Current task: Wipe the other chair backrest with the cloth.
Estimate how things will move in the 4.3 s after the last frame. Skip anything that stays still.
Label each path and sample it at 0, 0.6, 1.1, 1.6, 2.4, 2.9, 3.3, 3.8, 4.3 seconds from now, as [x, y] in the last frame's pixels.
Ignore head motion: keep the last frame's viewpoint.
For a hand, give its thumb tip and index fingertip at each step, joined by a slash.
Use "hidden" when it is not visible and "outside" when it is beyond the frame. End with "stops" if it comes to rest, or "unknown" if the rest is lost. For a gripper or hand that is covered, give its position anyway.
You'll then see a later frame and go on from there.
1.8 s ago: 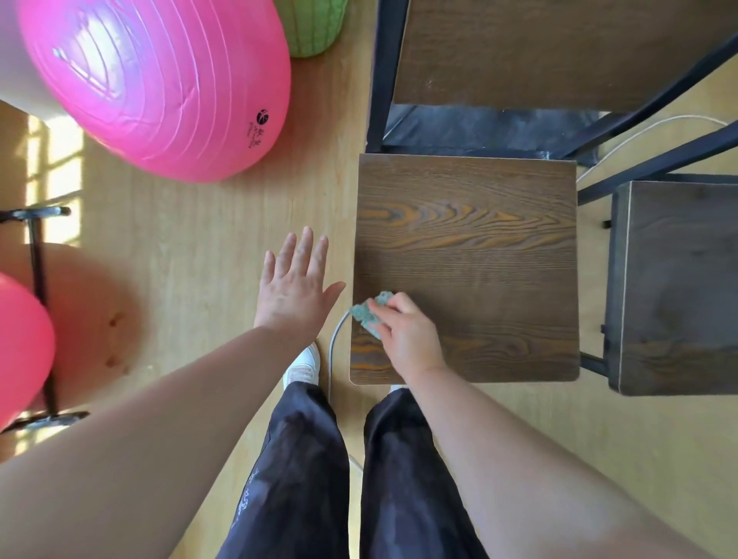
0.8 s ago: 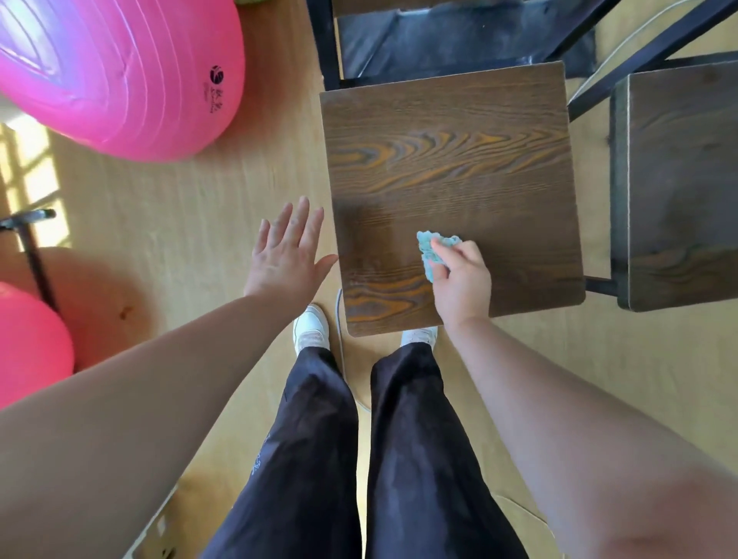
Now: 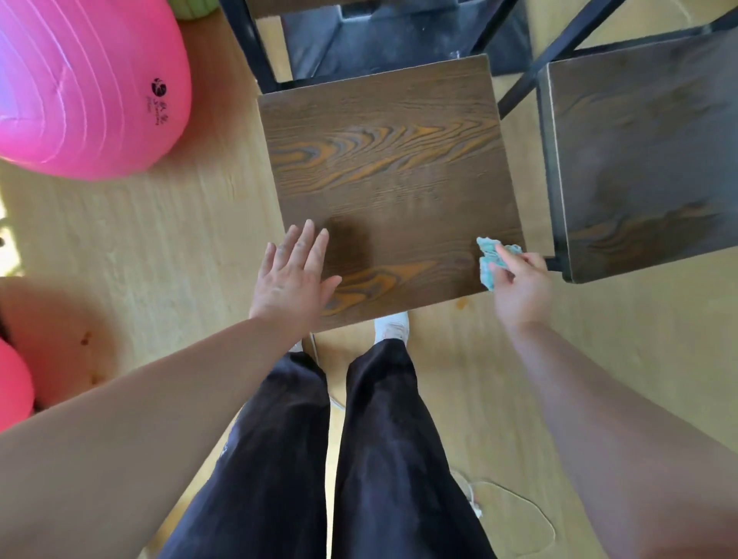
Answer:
light blue-green cloth: [492, 259] [449, 275] [315, 298] [349, 196] outside outside outside outside outside
left hand: [334, 271]/[318, 225] [338, 276]/[325, 230] [264, 282]/[243, 241] [253, 219]/[220, 172] [334, 72]/[293, 13] outside outside outside outside
right hand: [498, 269]/[500, 248] [454, 288]/[452, 265] [323, 306]/[315, 283] [357, 197]/[356, 174] outside outside outside outside outside

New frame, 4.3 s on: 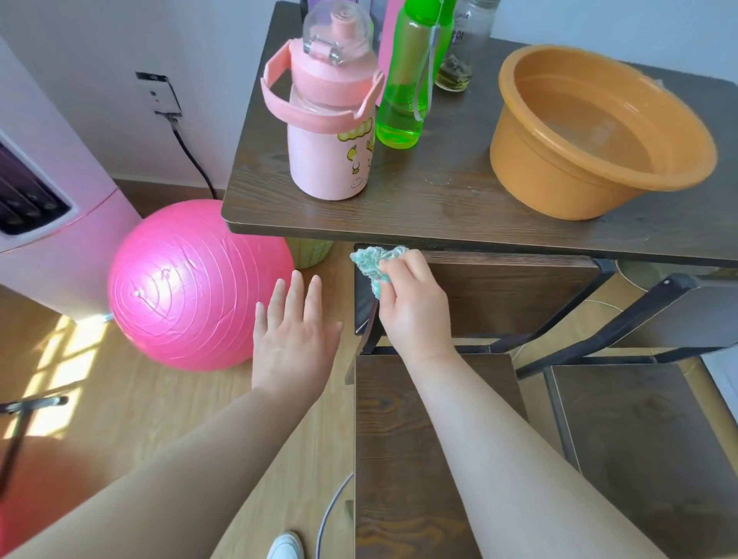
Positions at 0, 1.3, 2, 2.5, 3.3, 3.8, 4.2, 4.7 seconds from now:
light blue-green cloth: [375, 264] [637, 269] [528, 272] [412, 317] [548, 340] [526, 322] [462, 320] [386, 342]
left hand: [337, 318]/[310, 275] [452, 357]/[429, 313] [427, 364]/[402, 322] [395, 369]/[371, 329] [435, 378]/[412, 335] [454, 364]/[431, 325] [410, 363]/[383, 325] [371, 374]/[341, 336]
right hand: [389, 283]/[387, 272] [654, 268]/[653, 261] [528, 283]/[532, 274] [417, 329]/[414, 322] [552, 351]/[557, 341] [532, 326]/[536, 315] [468, 329]/[470, 317] [395, 346]/[392, 336]

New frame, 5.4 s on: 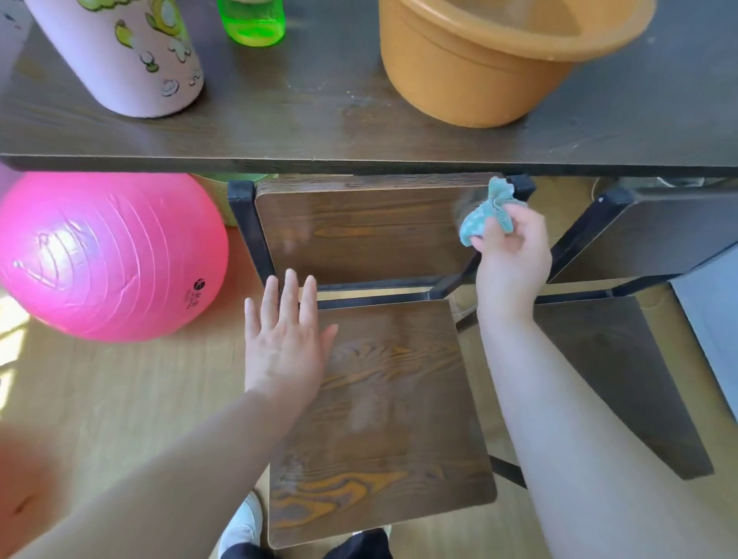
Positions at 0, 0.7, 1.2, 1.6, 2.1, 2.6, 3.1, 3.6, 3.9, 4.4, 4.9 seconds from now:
light blue-green cloth: [489, 212] [446, 213] [297, 217] [281, 268] [360, 330] [384, 332] [398, 337] [401, 297] stops
left hand: [330, 321]/[303, 274] [336, 288]/[305, 245] [254, 311]/[225, 269] [245, 338]/[218, 299] [316, 367]/[292, 333] [345, 358]/[322, 326] [351, 353]/[330, 321] [344, 357]/[324, 324] [345, 360]/[325, 327] [354, 360]/[335, 327] [351, 336]/[330, 308]
right hand: [492, 220]/[507, 207] [451, 212]/[462, 205] [300, 224]/[307, 216] [288, 273]/[289, 267] [361, 324]/[364, 323] [391, 334]/[385, 317] [402, 339]/[407, 329] [412, 294]/[406, 286] [402, 302]/[403, 289] [410, 293]/[410, 286] [416, 299]/[413, 289]

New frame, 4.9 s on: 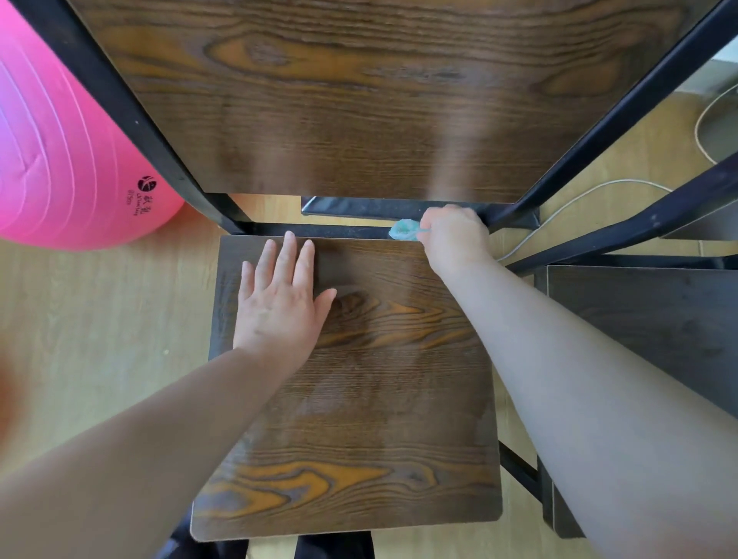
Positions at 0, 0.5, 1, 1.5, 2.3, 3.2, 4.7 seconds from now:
light blue-green cloth: [406, 231] [384, 231] [262, 223] [259, 224] [257, 329] [289, 313] [219, 503]
left hand: [328, 283]/[303, 237] [311, 278]/[279, 236] [263, 281]/[225, 240] [222, 296]/[185, 252] [208, 328]/[179, 275] [188, 342]/[165, 291] [182, 417]/[174, 353]
right hand: [436, 239]/[434, 224] [397, 223]/[400, 228] [247, 230]/[265, 223] [257, 223]/[258, 214] [267, 322]/[263, 318] [305, 319]/[294, 306] [240, 515]/[227, 484]

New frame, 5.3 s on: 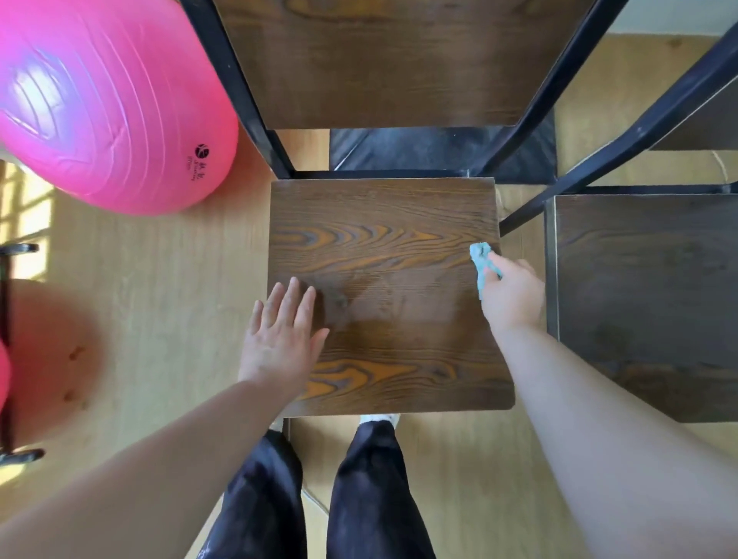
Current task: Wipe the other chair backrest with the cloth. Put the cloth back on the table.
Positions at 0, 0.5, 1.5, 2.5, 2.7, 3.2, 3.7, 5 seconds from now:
light blue-green cloth: [483, 265] [388, 276] [492, 368] [224, 432] [250, 416] hidden hidden hidden
left hand: [322, 324]/[306, 284] [303, 337]/[284, 298] [295, 356]/[282, 313] [173, 391]/[156, 347] [134, 406]/[117, 342] unknown
right hand: [492, 268]/[494, 253] [399, 299]/[396, 272] [501, 391]/[500, 365] [239, 435]/[231, 418] [270, 428]/[259, 402] unknown

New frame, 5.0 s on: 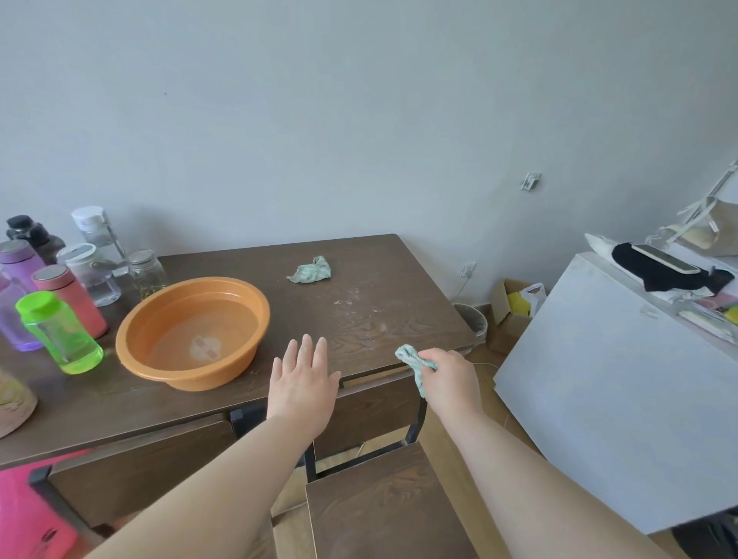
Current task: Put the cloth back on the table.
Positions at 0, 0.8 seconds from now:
light blue-green cloth: [414, 362] [371, 322]
left hand: [337, 366]/[321, 330] [340, 324]/[325, 307]
right hand: [423, 364]/[421, 350] [385, 324]/[374, 316]

